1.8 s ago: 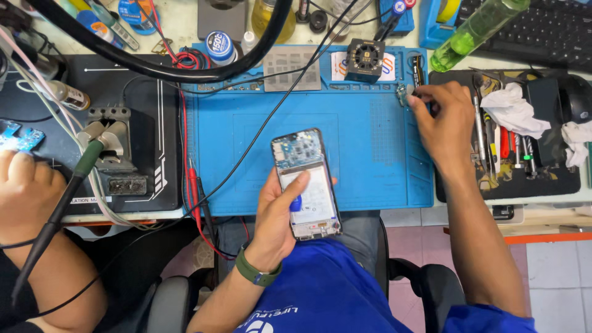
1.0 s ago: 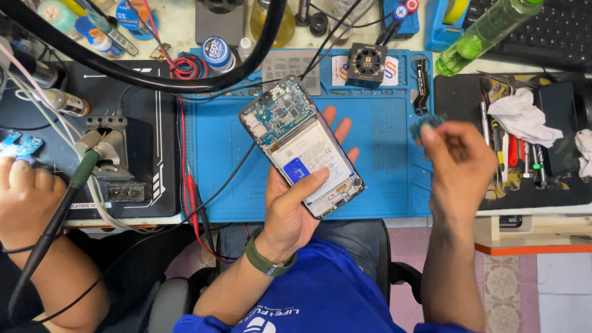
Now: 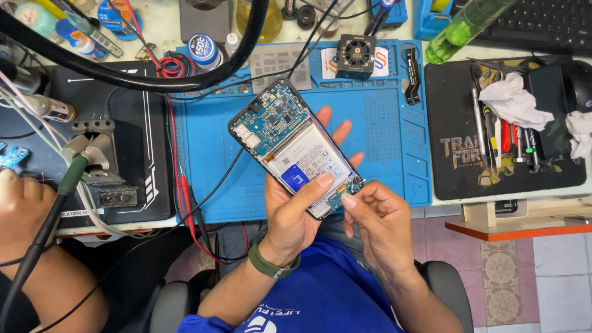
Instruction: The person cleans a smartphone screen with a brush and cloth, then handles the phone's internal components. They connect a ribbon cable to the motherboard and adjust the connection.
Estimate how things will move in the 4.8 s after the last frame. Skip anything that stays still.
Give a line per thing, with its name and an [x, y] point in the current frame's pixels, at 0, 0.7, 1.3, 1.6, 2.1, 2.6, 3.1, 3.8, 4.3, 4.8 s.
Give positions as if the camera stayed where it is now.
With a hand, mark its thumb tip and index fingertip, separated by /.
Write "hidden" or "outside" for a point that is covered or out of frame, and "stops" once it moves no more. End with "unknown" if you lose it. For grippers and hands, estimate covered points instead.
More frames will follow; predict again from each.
opened smartphone with exposed battery: [295, 149] [312, 142] [320, 146] [318, 148] [333, 150] [301, 149] stops
small blue circuit board: [344, 192] [354, 199] [359, 208] [357, 207] [369, 204] [347, 199] [341, 202] [340, 207] stops
left hand: [330, 178]/[311, 114] [341, 203]/[319, 147] [348, 209]/[322, 150] [350, 211]/[319, 152] [359, 207]/[334, 162] [340, 204]/[306, 162] [346, 205]/[304, 165] stops
right hand: [350, 198]/[351, 201] [371, 210]/[378, 188] [376, 210]/[382, 203] [373, 209]/[382, 203] [382, 202]/[390, 197] [364, 200]/[371, 192] [359, 204]/[367, 195] [358, 205]/[367, 201] [357, 211]/[366, 205] [357, 212]/[365, 210]

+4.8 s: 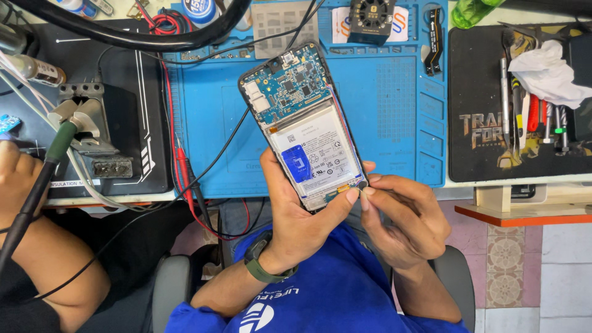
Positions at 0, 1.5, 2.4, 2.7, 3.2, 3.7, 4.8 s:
opened smartphone with exposed battery: [303, 127] [297, 121] [287, 127] [286, 127] [286, 122] [263, 156] [241, 252]
small blue circuit board: [344, 191] [339, 187] [337, 188] [335, 189] [336, 185] [335, 202] hidden
left hand: [352, 188]/[307, 142] [345, 185]/[298, 135] [344, 188]/[294, 147] [342, 187]/[291, 144] [344, 183]/[289, 139] [338, 205]/[247, 156] [347, 239]/[286, 223]
right hand: [363, 192]/[372, 189] [371, 195]/[381, 181] [361, 190]/[369, 181] [358, 190]/[367, 180] [361, 189]/[368, 177] [355, 214]/[369, 192] [361, 238]/[372, 221]

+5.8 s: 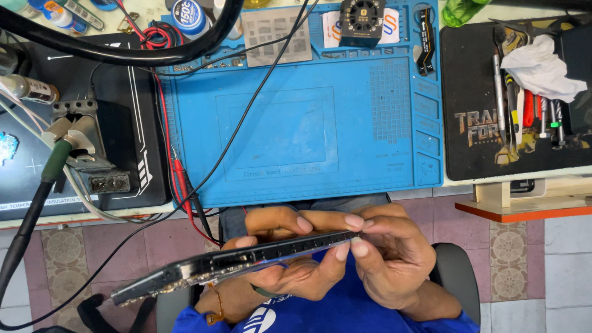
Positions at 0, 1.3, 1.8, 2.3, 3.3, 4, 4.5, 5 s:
opened smartphone with exposed battery: [239, 262] [291, 144] [295, 143] [296, 147] [295, 164] [296, 166] [322, 181] [341, 194]
small blue circuit board: hidden [348, 209] [350, 209] [351, 212] [349, 225] [349, 226] hidden hidden
left hand: [346, 241]/[277, 239] [349, 214]/[287, 158] [353, 216]/[300, 166] [355, 217]/[300, 168] [351, 232]/[295, 183] [351, 233]/[293, 182] [358, 242]/[306, 197] [350, 239]/[355, 224]
right hand: [360, 241]/[367, 222] [371, 208]/[383, 196] [372, 208]/[384, 197] [374, 212]/[384, 201] [370, 224]/[384, 214] [371, 225]/[385, 215] [380, 229]/[393, 222] [383, 234]/[400, 225]

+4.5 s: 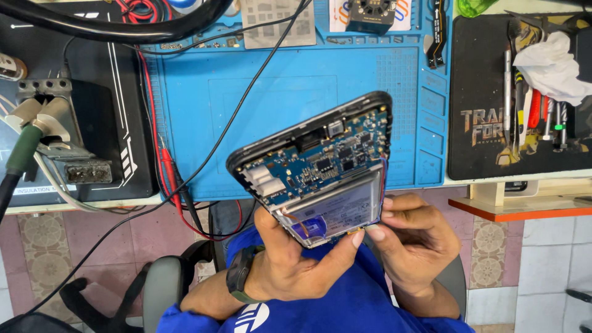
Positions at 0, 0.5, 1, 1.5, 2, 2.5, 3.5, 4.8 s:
opened smartphone with exposed battery: [319, 176] [338, 189] [337, 189] [311, 148] [305, 139] [304, 128] [329, 113] [302, 133]
small blue circuit board: hidden hidden hidden [348, 221] [344, 208] [351, 201] [354, 189] [324, 188]
left hand: [355, 240]/[304, 195] [346, 236]/[353, 222] [358, 243]/[317, 212] [349, 227]/[303, 171] [349, 214]/[306, 165] [341, 198]/[307, 142] [352, 218]/[328, 125] [319, 184]/[305, 134]
right hand: [376, 226]/[390, 219] [380, 231]/[397, 222] [378, 232]/[395, 227] [382, 220]/[387, 212] [370, 203]/[381, 201] [369, 197]/[378, 192] [375, 188]/[364, 187] [333, 187]/[325, 193]

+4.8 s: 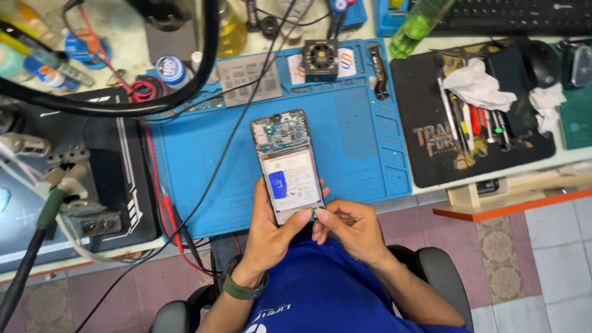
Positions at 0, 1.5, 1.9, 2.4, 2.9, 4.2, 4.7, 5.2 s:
opened smartphone with exposed battery: [288, 167] [292, 162] [292, 163] [300, 162] [318, 168] [285, 165] [283, 164] [279, 163]
small blue circuit board: [314, 215] [312, 207] [311, 208] [320, 208] [330, 219] [304, 208] [299, 207] [296, 207]
black ribbon cable: [378, 72] [380, 78] [373, 102] [352, 168] [329, 194] [306, 175] [304, 173] [303, 168]
black smartphone: [508, 72] [508, 72] [508, 72] [508, 72] [508, 72] [495, 80] [473, 84] [469, 87]
left hand: [307, 210]/[289, 168] [308, 208]/[299, 162] [306, 207]/[297, 160] [313, 209]/[303, 161] [328, 223]/[306, 161] [295, 204]/[278, 157] [292, 202]/[275, 156] [289, 201]/[273, 156]
right hand: [324, 213]/[318, 220] [372, 49]/[383, 32] [378, 81]/[385, 79] [369, 160]/[387, 161] [347, 149]/[353, 141] [474, 97]/[521, 58] [458, 104]/[509, 70] [454, 108]/[500, 80]

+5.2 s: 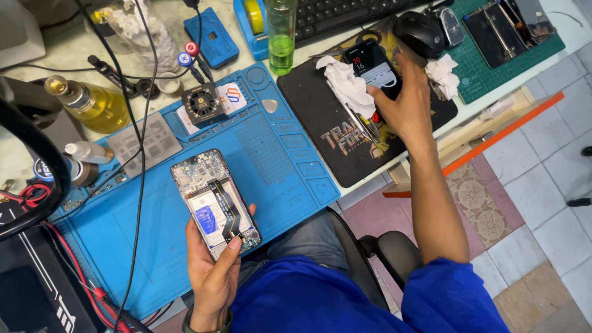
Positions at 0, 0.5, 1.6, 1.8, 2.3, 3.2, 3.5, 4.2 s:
opened smartphone with exposed battery: [216, 205] [221, 205] [232, 201] [233, 201] [230, 205] [224, 205] [228, 203] [235, 201]
small blue circuit board: [247, 241] [253, 240] [263, 235] [264, 236] [261, 239] [256, 240] [261, 238] [266, 243]
black ribbon cable: [228, 210] [233, 209] [245, 206] [246, 206] [243, 208] [236, 210] [240, 208] [248, 207]
black smartphone: [373, 70] [368, 67] [381, 75] [382, 77] [381, 84] stops
left hand: [237, 239]/[209, 200] [242, 239]/[214, 201] [253, 234]/[227, 197] [254, 234]/[227, 197] [250, 236]/[223, 200] [246, 238]/[219, 203] [250, 238]/[221, 200] [255, 238]/[230, 200]
right hand: [370, 91]/[398, 54] [360, 85]/[385, 40] [377, 102]/[403, 61] [381, 100]/[401, 69] [388, 106]/[413, 75] [377, 131]/[421, 96] [378, 157]/[386, 144] [275, 249]/[268, 230]

